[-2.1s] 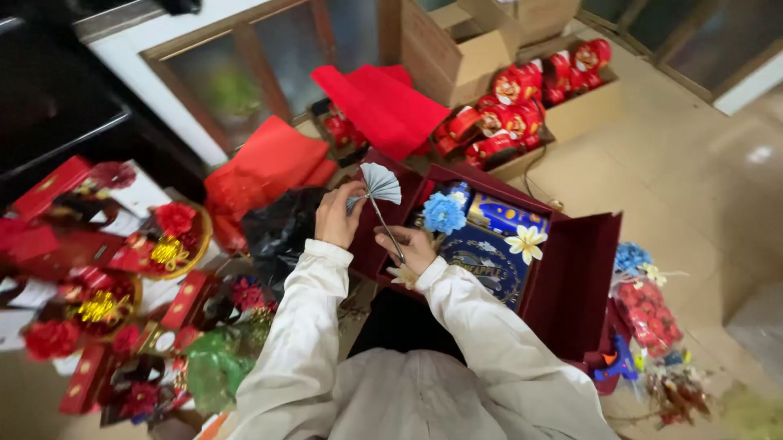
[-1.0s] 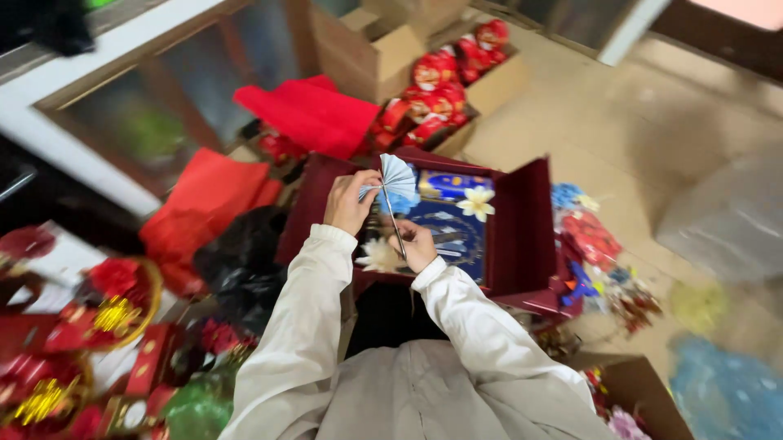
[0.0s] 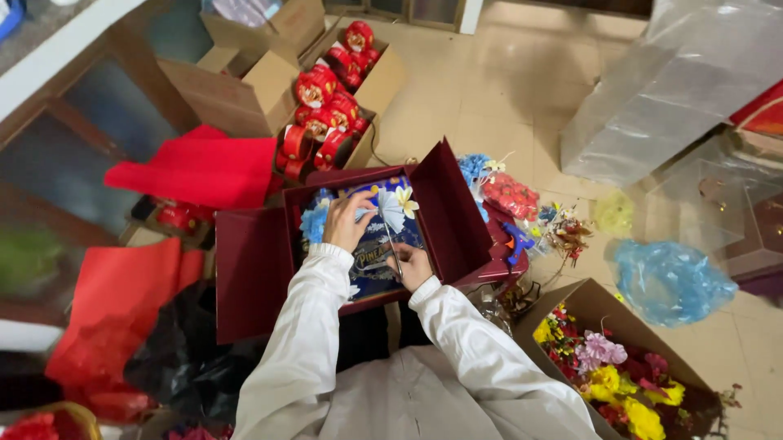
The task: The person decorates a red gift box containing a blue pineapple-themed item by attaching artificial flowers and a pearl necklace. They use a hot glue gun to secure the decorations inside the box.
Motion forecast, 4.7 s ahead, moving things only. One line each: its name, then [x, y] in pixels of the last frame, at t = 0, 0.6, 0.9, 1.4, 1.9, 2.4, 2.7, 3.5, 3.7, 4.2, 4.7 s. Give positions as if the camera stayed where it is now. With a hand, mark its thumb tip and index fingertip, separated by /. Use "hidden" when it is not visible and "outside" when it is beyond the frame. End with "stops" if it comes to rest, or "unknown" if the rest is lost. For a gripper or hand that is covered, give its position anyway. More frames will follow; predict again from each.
light blue pleated paper fan: [380, 209] [346, 210] [348, 211] [357, 225] [360, 233] [351, 230] [342, 230] [345, 237] [342, 239] [349, 242] [354, 237]
left hand: [373, 215]/[374, 197] [340, 219]/[334, 202] [343, 219]/[336, 204] [352, 231]/[349, 217] [359, 240]/[353, 220] [352, 232]/[343, 228] [348, 234]/[339, 228] [355, 242]/[346, 234] [351, 243]/[347, 237] [354, 241]/[351, 237] [366, 243]/[359, 235]
right hand: [386, 261]/[384, 250] [397, 273]/[410, 257] [417, 270]/[418, 258] [373, 239]/[361, 206] [366, 233]/[364, 224] [349, 242]/[354, 219] [354, 233]/[351, 224] [355, 239]/[352, 229] [351, 241]/[350, 229] [356, 240]/[357, 237] [368, 236]/[368, 230]

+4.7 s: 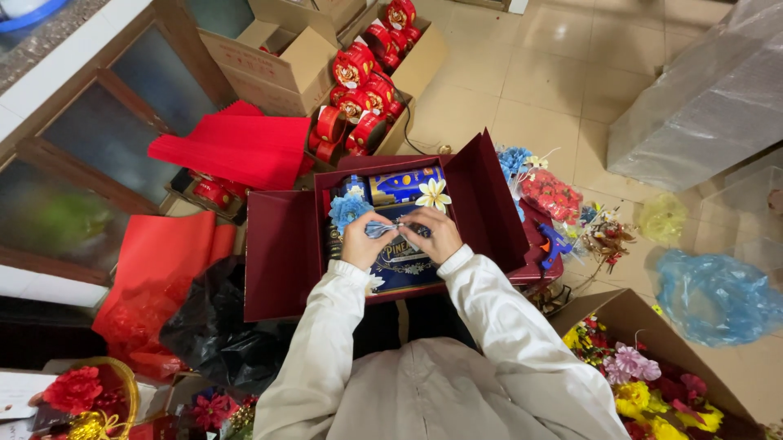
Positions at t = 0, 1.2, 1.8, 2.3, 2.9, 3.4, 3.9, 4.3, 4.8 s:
metal scissors: [428, 244] [428, 244] [428, 244] [428, 244] [412, 235] [408, 219] [419, 223] stops
light blue pleated paper fan: [387, 227] [412, 263] [424, 273] [436, 275] [430, 274] [429, 270] [438, 263] [438, 263] [430, 263]
left hand: [398, 234]/[392, 225] [398, 273]/[399, 270] [405, 284]/[413, 283] [404, 277]/[418, 262] [417, 291]/[421, 285] [411, 288]/[416, 279] [427, 273]/[432, 262] [413, 268]/[425, 258] [423, 271]/[423, 268]
right hand: [402, 228]/[402, 222] [429, 269]/[428, 267] [452, 277]/[447, 277] [460, 267]/[453, 260] [422, 252]/[424, 233] [417, 232]/[419, 226] [455, 269]/[455, 257] [459, 262]/[458, 255] [433, 272]/[435, 263]

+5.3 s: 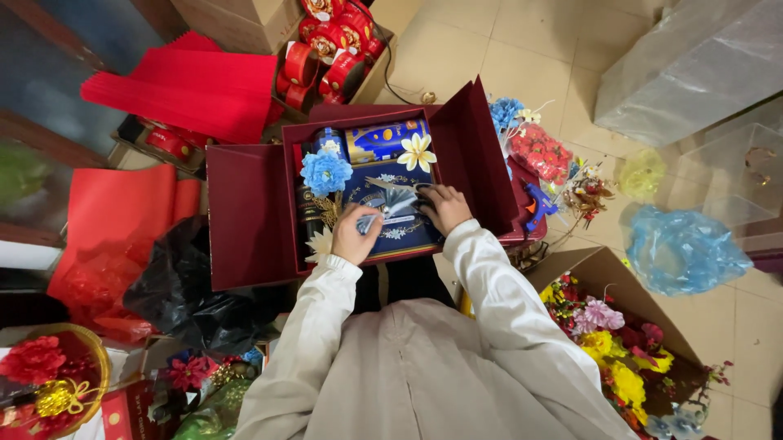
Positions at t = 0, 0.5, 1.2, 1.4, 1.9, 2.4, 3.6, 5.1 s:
metal scissors: [404, 191] [409, 187] [405, 220] [395, 219] [386, 208] [385, 205] [412, 181] [412, 181]
light blue pleated paper fan: [385, 210] [369, 197] [358, 175] [362, 178] [361, 181] [340, 202] [415, 228] [433, 231]
left hand: [380, 221]/[379, 216] [369, 205]/[365, 201] [354, 185]/[349, 183] [359, 186]/[354, 185] [364, 188]/[360, 188] [354, 191]/[350, 189] [407, 236]/[402, 214] [410, 226]/[415, 217]
right hand: [421, 208]/[420, 189] [415, 208]/[421, 183] [405, 246]/[404, 222] [394, 243]/[396, 223] [385, 231]/[392, 215] [386, 234]/[397, 191] [447, 225]/[443, 222] [501, 248]/[498, 256]

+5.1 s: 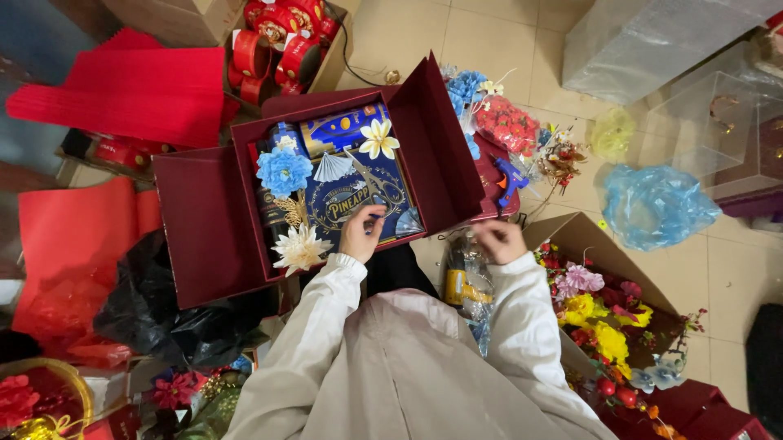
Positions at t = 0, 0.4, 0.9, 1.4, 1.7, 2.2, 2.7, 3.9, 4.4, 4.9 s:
light blue pleated paper fan: [406, 222] [406, 222] [406, 222] [409, 225] [408, 227] [407, 215] [396, 201] [397, 201] [388, 213] [398, 213]
blue hot glue gun: [510, 180] [510, 181] [517, 175] [530, 216] [487, 234] [468, 229] [448, 222] [471, 222] [438, 223] [458, 224]
left hand: [382, 220]/[385, 210] [386, 215]/[399, 193] [390, 224]/[393, 209] [410, 235]/[413, 224] [406, 236]/[410, 222] [394, 218]/[399, 211] [392, 212]/[385, 196] [381, 210]/[387, 201] [386, 228]/[387, 230] [386, 224]/[388, 228]
right hand: [476, 232]/[473, 240] [509, 192]/[515, 195] [504, 185]/[517, 189] [509, 231]/[520, 224] [478, 243]/[479, 246] [453, 238]/[460, 244] [436, 231]/[439, 244] [463, 233]/[458, 264] [434, 234]/[445, 272] [450, 233]/[457, 272]

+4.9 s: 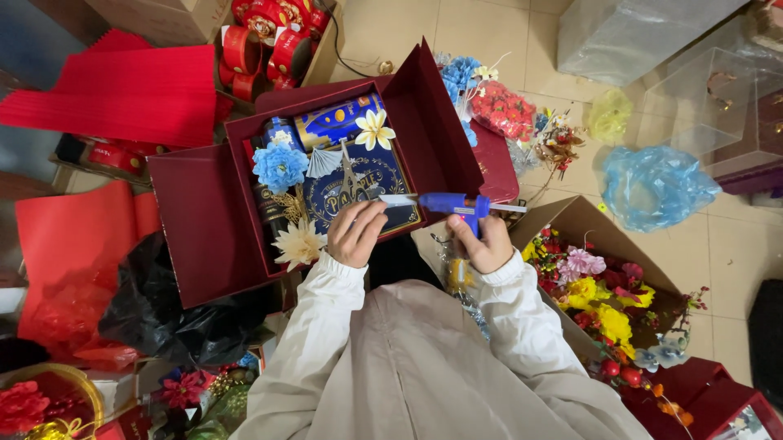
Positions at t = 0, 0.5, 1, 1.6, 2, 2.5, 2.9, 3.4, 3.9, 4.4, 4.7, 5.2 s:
light blue pleated paper fan: [395, 200] [394, 215] [400, 215] [403, 214] [404, 214] [399, 207] stops
blue hot glue gun: [456, 207] [511, 208] [521, 216] [522, 219] [517, 221] [512, 213] [506, 213] [501, 214] [498, 213] [492, 216] [487, 215] [469, 214]
left hand: [384, 212]/[386, 216] [387, 211]/[389, 206] [397, 203]/[400, 203] [404, 204]/[414, 189] [409, 202]/[409, 200] [379, 208]/[389, 210] [378, 223]/[389, 219] [385, 220]/[388, 215] [390, 224]/[389, 226] [393, 233]/[389, 230] [403, 232]/[400, 225] [401, 228]/[398, 225]
right hand: [448, 217]/[457, 256] [512, 215]/[490, 247] [523, 220]/[495, 233] [524, 226]/[498, 233] [520, 227]/[494, 238] [512, 221]/[488, 232] [507, 220]/[482, 234] [501, 219]/[477, 226] [499, 220]/[476, 229] [491, 224]/[471, 238] [486, 223]/[467, 232] [469, 222]/[460, 249]

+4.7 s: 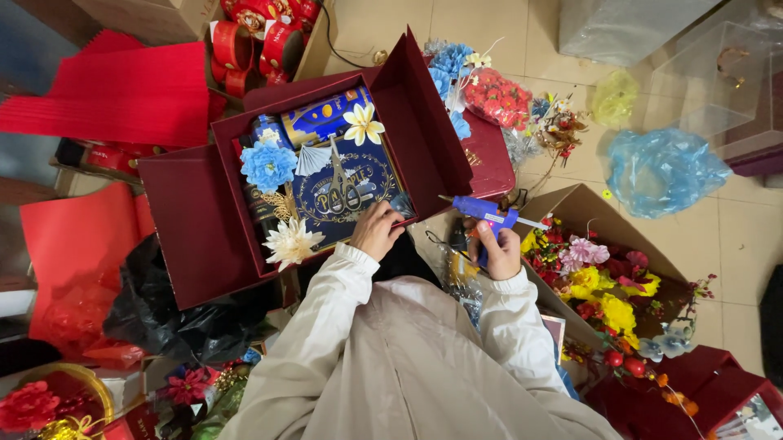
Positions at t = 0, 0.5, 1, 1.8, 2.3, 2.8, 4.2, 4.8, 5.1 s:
light blue pleated paper fan: [313, 159] [313, 159] [313, 159] [324, 157] [324, 187] [356, 211] [274, 160] [255, 131] [255, 129]
blue hot glue gun: [485, 213] [467, 212] [451, 209] [442, 206] [444, 206] [435, 209] [427, 205] [430, 207] [435, 204]
left hand: [403, 229]/[400, 222] [401, 225]/[397, 222] [411, 233]/[407, 219] [318, 177]/[316, 141] [343, 195]/[317, 169] [339, 207]/[342, 202] [273, 180]/[271, 171] [243, 129]/[246, 121] [244, 130]/[247, 124]
right hand: [484, 221]/[464, 230] [466, 220]/[458, 247] [445, 213]/[445, 249] [437, 215]/[439, 250] [439, 213]/[441, 246] [430, 218]/[434, 251] [423, 210]/[429, 244] [426, 213]/[429, 243] [430, 209]/[433, 239]

